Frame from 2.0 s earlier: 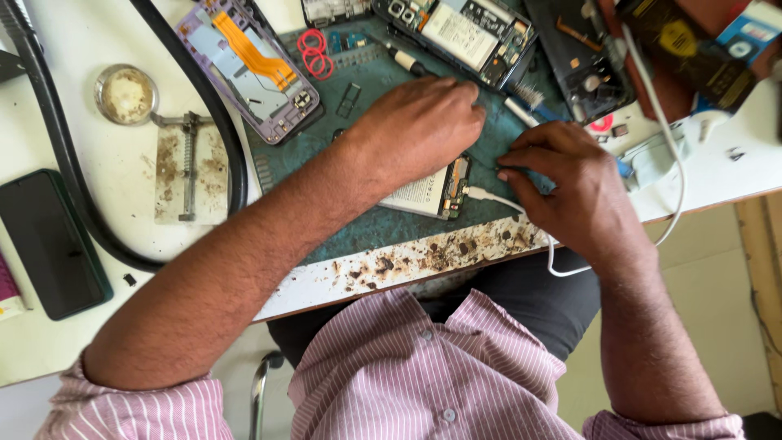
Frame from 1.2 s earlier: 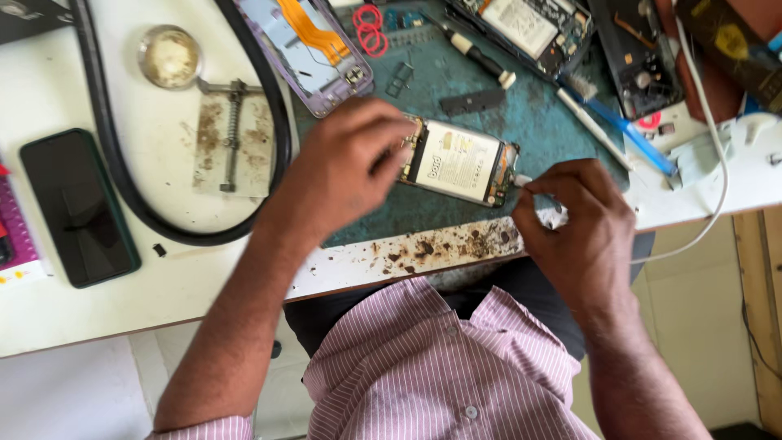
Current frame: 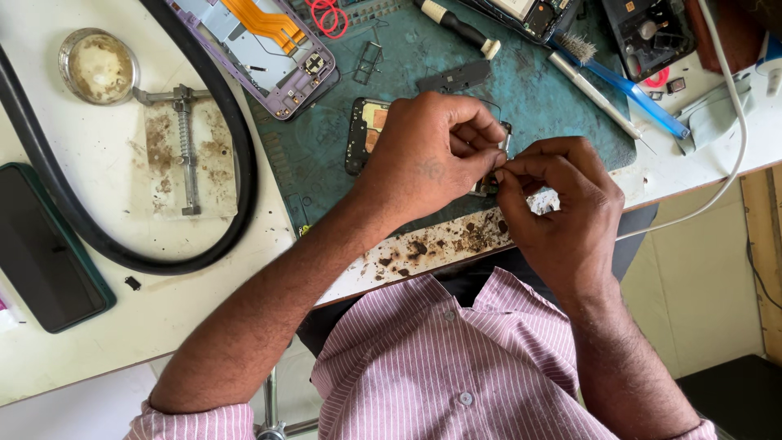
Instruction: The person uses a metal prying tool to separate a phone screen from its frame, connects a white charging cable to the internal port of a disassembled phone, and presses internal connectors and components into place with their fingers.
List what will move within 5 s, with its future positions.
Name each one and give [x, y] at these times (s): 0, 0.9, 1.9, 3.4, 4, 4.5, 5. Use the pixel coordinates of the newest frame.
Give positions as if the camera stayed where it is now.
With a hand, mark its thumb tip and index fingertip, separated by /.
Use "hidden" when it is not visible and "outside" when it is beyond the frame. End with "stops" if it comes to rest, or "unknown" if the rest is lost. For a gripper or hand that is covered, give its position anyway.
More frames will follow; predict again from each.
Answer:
white charging cable: [743, 141] [743, 141] [733, 111] [725, 115] [725, 126] [719, 125] [727, 127]
left hand: [502, 156]/[498, 142] [496, 149]/[474, 131] [488, 150]/[462, 137] [488, 156]/[466, 139] [481, 161]/[468, 132] stops
right hand: [507, 176]/[513, 163] [516, 197]/[505, 179] [523, 186]/[505, 171] [529, 189]/[499, 171] [530, 193]/[488, 174] [530, 190]/[496, 173] [545, 194]/[487, 166]

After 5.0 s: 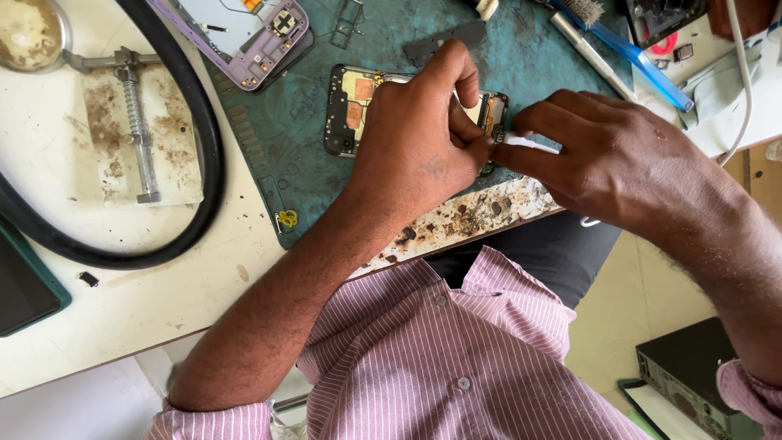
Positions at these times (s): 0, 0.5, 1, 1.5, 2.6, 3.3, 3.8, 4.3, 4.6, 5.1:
disassembled phone with white battery: [369, 108] [370, 109] [369, 110] [372, 110] [472, 153] [470, 159] [475, 160] [474, 158] [361, 103] [359, 106]
white charging cable: [748, 104] [758, 109] [748, 105] [748, 107] [763, 105] [769, 116] [765, 113] [758, 105] [745, 100] [740, 94]
left hand: [482, 141]/[468, 101] [483, 139]/[468, 101] [483, 139]/[469, 99] [487, 141]/[471, 96] [480, 114]/[488, 102] [493, 135]/[488, 129] [489, 129]/[492, 133] [479, 125]/[489, 128] [480, 128]/[486, 126] [476, 135]/[481, 127]
right hand: [547, 175]/[486, 145] [556, 163]/[490, 142] [545, 171]/[490, 149] [556, 186]/[493, 150] [552, 173]/[505, 155] [545, 177]/[502, 154] [541, 172]/[504, 154] [542, 171]/[505, 148] stops

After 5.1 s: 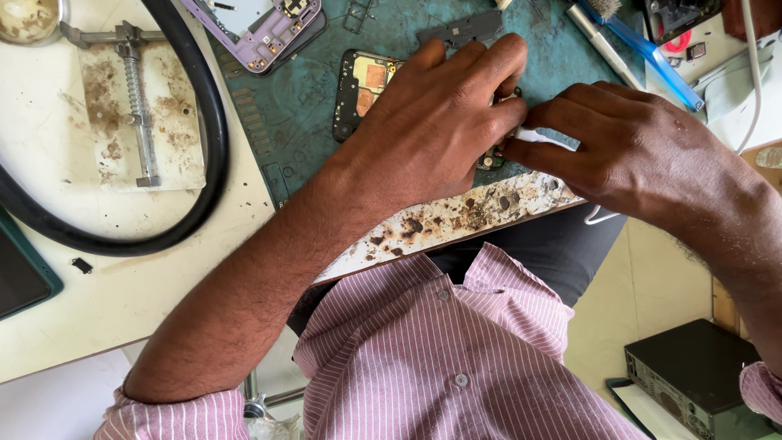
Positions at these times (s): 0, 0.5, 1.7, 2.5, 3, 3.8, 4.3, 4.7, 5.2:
disassembled phone with white battery: [369, 93] [369, 93] [478, 146] [478, 152] [481, 151] [480, 154] [473, 143] [447, 127] [437, 124]
white charging cable: [758, 98] [757, 97] [759, 114] [759, 116] [764, 117] [769, 129] [781, 136] [777, 134] [771, 130]
left hand: [487, 129]/[493, 121] [489, 128]/[494, 120] [490, 121]/[517, 102] [496, 121]/[495, 127] [493, 113]/[495, 111] [503, 104]/[507, 102] [511, 101]/[501, 93] [442, 82]/[453, 41] [404, 153]/[393, 80]
right hand: [565, 166]/[511, 144] [569, 174]/[510, 143] [548, 180]/[508, 153] [545, 175]/[511, 153] [552, 173]/[512, 149] [543, 178]/[508, 156] [546, 176]/[506, 155] stops

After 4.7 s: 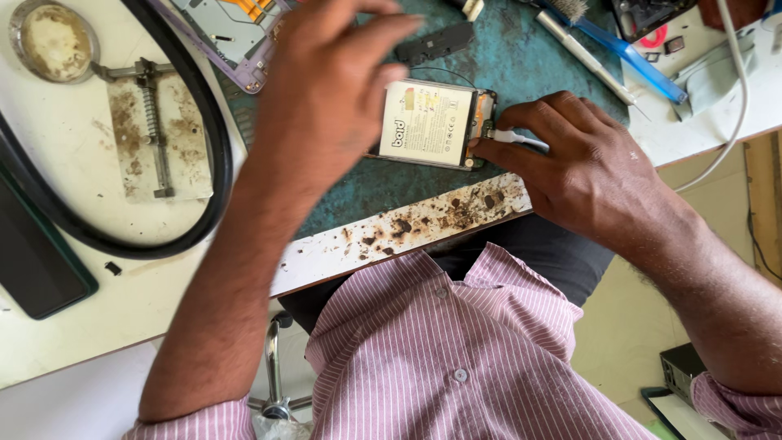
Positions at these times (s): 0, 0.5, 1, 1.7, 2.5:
white charging cable: [744, 104] [738, 100] [736, 99] [739, 101] [723, 146]
left hand: [409, 80]/[414, 41] [383, 150]/[364, 82] [383, 153]/[366, 92] [444, 168]/[424, 95] [444, 180]/[455, 86]

